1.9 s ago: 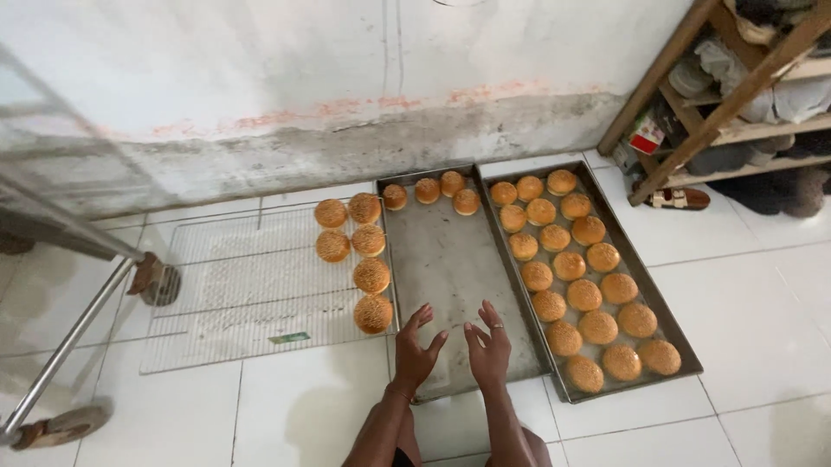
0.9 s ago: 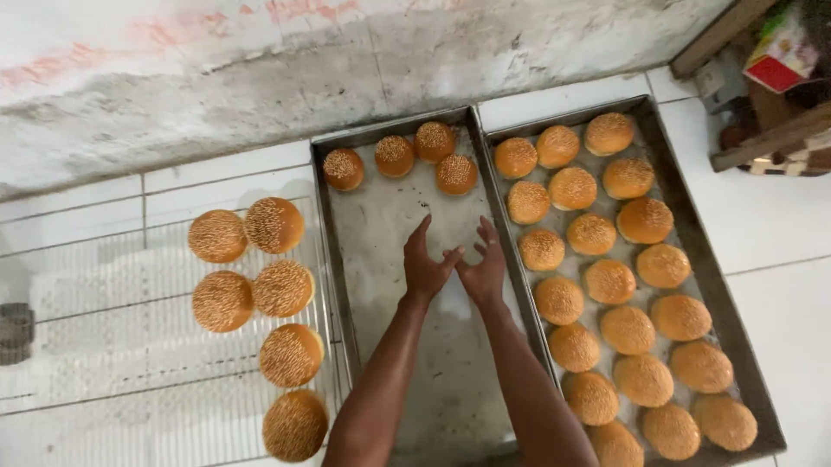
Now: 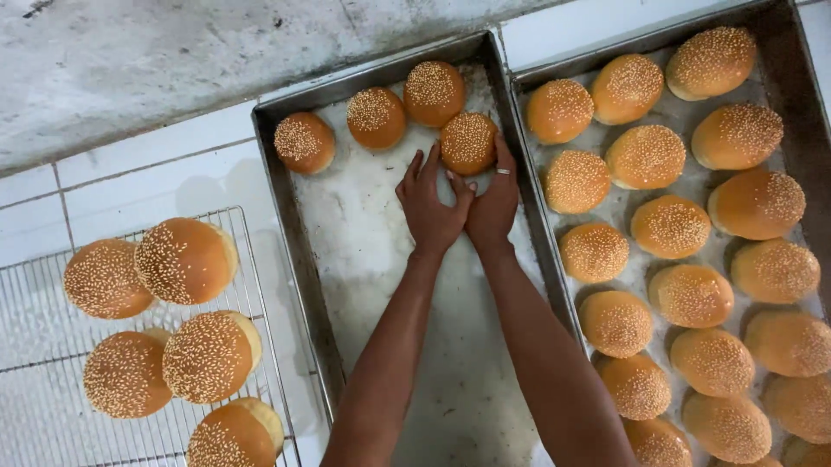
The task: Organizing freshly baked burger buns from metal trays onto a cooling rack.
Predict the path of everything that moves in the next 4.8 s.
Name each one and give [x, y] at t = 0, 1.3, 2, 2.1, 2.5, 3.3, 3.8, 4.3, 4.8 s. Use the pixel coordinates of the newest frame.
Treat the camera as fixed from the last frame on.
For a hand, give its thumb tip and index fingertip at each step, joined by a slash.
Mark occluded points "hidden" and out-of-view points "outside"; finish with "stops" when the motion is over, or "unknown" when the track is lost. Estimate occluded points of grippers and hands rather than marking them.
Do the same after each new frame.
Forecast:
sesame burger bun: [469, 143] outside outside outside outside [127, 462] [141, 453] outside outside
left hand: [473, 186]/[437, 144] outside outside outside outside outside/[120, 437] [186, 462]/[134, 428] outside/[100, 466] outside
right hand: [449, 172]/[496, 135] outside/[559, 459] outside outside outside outside/[164, 454] outside/[152, 456] outside outside

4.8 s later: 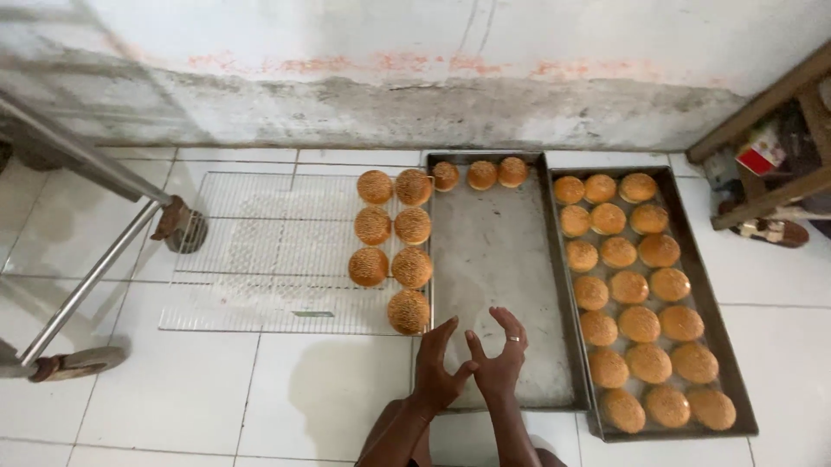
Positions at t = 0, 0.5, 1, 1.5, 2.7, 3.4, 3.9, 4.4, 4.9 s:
sesame burger bun: [513, 171] [513, 171] [513, 171] [513, 171] [507, 158] [507, 254] [517, 250] [485, 256] [386, 296]
left hand: [479, 364]/[453, 322] [513, 348]/[494, 310] [512, 274]/[494, 247] [507, 192]/[492, 171] [517, 172]/[500, 148] [516, 268]/[499, 241] [530, 273]/[505, 240] [500, 289]/[466, 253] [399, 328]/[358, 303]
right hand: [468, 334]/[493, 312] [519, 340]/[547, 321] [514, 274]/[541, 255] [505, 193]/[530, 176] [525, 164]/[528, 151] [517, 261]/[532, 245] [502, 269]/[544, 248] [469, 281]/[514, 254] [386, 323]/[401, 303]

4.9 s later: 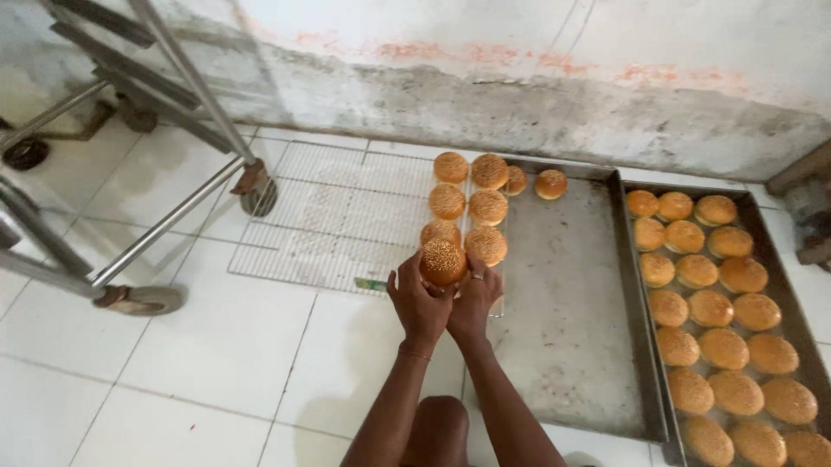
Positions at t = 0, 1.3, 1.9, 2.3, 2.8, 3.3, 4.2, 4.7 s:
left hand: [454, 285]/[421, 251] [429, 292]/[412, 258] [430, 290]/[416, 256] [432, 292]/[415, 257] [466, 313]/[438, 270] [558, 373]/[540, 325] [548, 280]/[523, 252] [539, 236]/[517, 214]
right hand: [439, 284]/[458, 264] [425, 289]/[447, 253] [424, 288]/[447, 254] [426, 288]/[450, 255] [473, 313]/[520, 279] [544, 341]/[591, 323] [549, 260]/[578, 241] [540, 227]/[565, 209]

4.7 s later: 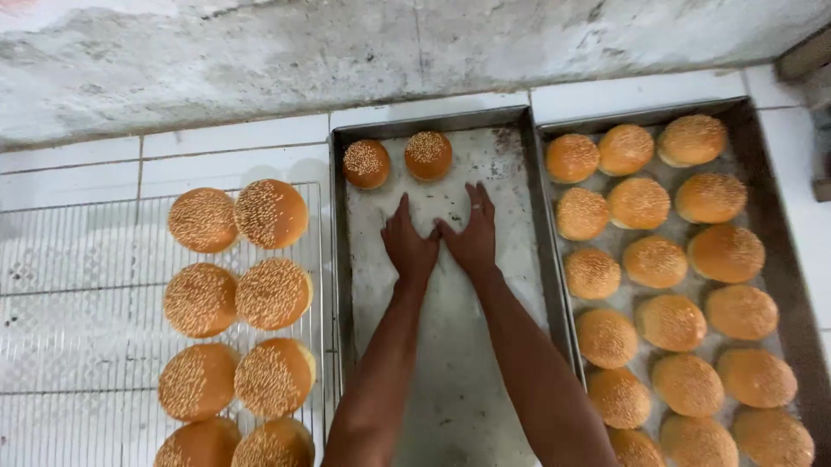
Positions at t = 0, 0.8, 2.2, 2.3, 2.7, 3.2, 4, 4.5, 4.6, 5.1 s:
sesame burger bun: [427, 156] [436, 161] [459, 284] [460, 309] [457, 440] outside outside [46, 326] [55, 296] [106, 245]
left hand: [440, 235]/[400, 208] [445, 215]/[409, 172] [466, 311]/[420, 280] [465, 332]/[419, 298] [480, 450]/[409, 394] outside outside [128, 341]/[53, 317] [126, 313]/[55, 290] [150, 264]/[102, 246]
right hand: [437, 223]/[470, 185] [420, 191]/[458, 151] [438, 310]/[492, 267] [437, 337]/[498, 291] [431, 446]/[508, 394] outside outside [69, 363]/[107, 273] [67, 337]/[110, 246] [112, 284]/[156, 212]

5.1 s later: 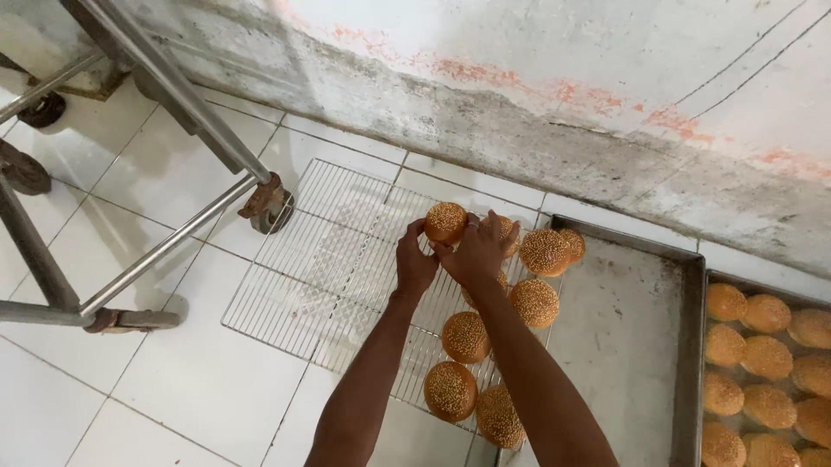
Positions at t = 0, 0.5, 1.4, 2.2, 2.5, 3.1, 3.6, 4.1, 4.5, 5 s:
sesame burger bun: [445, 222] [444, 223] [463, 240] stops
left hand: [445, 243]/[427, 219] [440, 247]/[426, 220] outside/[520, 424] outside/[562, 452] [566, 447]/[541, 403] [562, 361]/[533, 330] [554, 346]/[530, 319] [533, 298]/[524, 280] [555, 271]/[527, 253] [564, 271]/[533, 247]
right hand: [429, 245]/[472, 215] [438, 246]/[468, 220] [555, 454]/[591, 433] outside outside/[638, 464] [573, 353]/[604, 331] [539, 298]/[572, 279] [538, 277]/[573, 257] [539, 268]/[575, 249] [545, 262]/[573, 242]

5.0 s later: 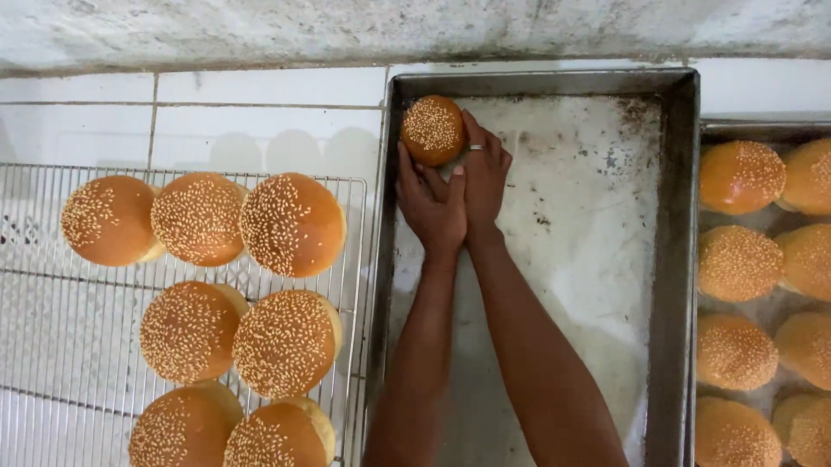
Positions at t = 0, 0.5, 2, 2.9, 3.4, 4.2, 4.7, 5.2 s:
sesame burger bun: [432, 130] [468, 166] hidden hidden hidden outside [64, 347] [95, 315]
left hand: [461, 169]/[399, 145] [491, 207]/[425, 179] unknown
right hand: [433, 162]/[466, 111] [453, 201]/[499, 158] unknown

